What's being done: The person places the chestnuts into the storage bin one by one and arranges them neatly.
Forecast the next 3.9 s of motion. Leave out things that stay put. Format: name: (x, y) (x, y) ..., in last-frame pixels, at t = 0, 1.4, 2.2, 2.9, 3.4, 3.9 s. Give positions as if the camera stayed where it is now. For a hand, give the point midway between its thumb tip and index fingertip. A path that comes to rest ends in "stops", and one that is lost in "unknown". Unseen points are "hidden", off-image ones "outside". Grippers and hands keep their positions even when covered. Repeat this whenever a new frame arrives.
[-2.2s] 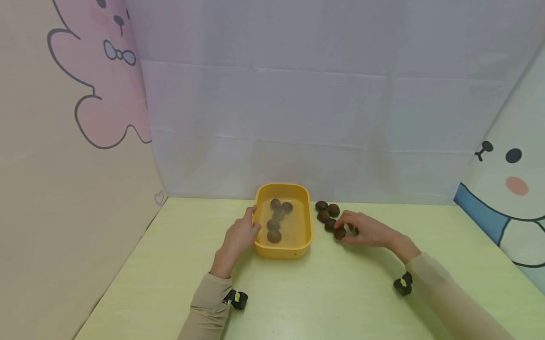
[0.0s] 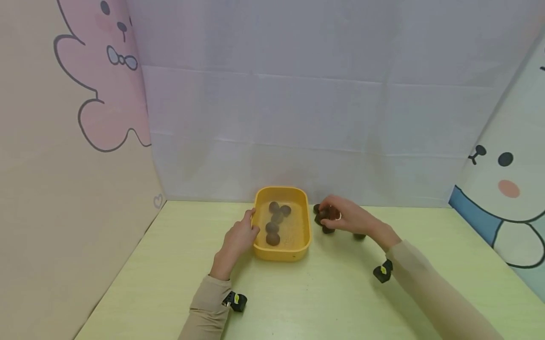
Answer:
brown chestnut: (327, 214) (295, 206) (287, 213) (285, 219) stops
right hand: (320, 218) (291, 211) (284, 214) (280, 218) (291, 208) (305, 204)

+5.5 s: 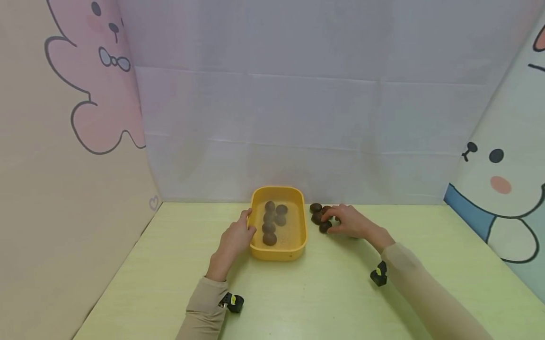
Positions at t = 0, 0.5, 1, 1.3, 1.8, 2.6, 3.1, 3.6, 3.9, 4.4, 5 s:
brown chestnut: (325, 227) (325, 226) (324, 217) (321, 214) (309, 209) (284, 218) (282, 223) (284, 225) stops
right hand: (324, 227) (323, 227) (320, 220) (318, 216) (307, 211) (283, 220) (280, 226) (281, 225) (283, 220) (297, 213) (312, 212)

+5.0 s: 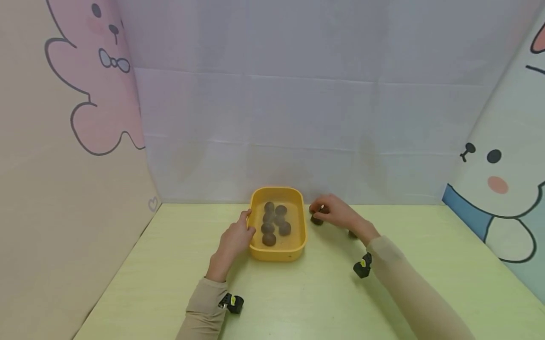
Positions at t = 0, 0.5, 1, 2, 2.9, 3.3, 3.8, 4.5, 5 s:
brown chestnut: (317, 219) (317, 218) (318, 218) (324, 212) (296, 218) (287, 226) (283, 236) (283, 242) (283, 242)
right hand: (311, 213) (315, 218) (315, 219) (314, 214) (294, 221) (284, 229) (279, 243) (301, 225) (330, 226)

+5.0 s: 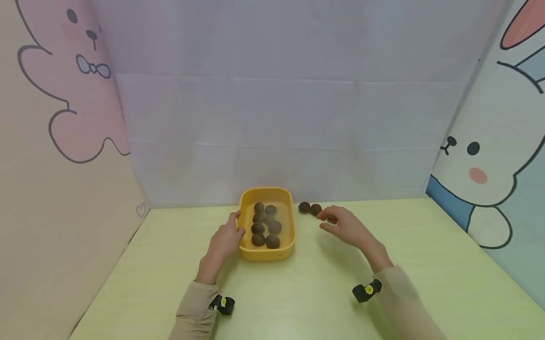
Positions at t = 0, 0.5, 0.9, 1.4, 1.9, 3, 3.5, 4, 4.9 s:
brown chestnut: (343, 227) (343, 227) (343, 226) (344, 227) (344, 226) (332, 216) (315, 213) (295, 213) (283, 222)
right hand: (318, 223) (337, 221) (340, 223) (341, 226) (341, 226) (330, 218) (311, 217) (292, 216) (280, 228)

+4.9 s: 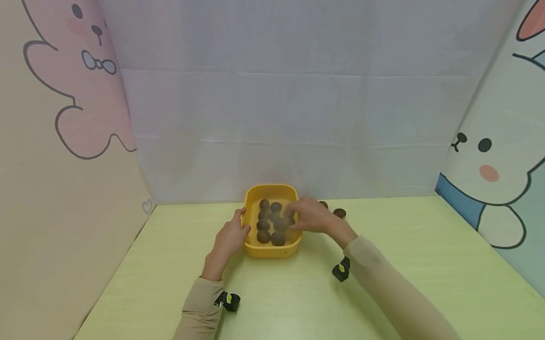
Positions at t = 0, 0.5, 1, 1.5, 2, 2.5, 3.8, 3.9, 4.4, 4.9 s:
brown chestnut: (289, 220) (289, 229) (290, 233) stops
brown chestnut: (339, 213) (339, 213) (339, 213) (338, 213) (338, 213) (337, 212) (325, 204) (322, 203) (308, 203) (295, 206)
right hand: (285, 225) (290, 230) (291, 216) (305, 204) (318, 204) (327, 207) (319, 206) (317, 206) (304, 206) (291, 209)

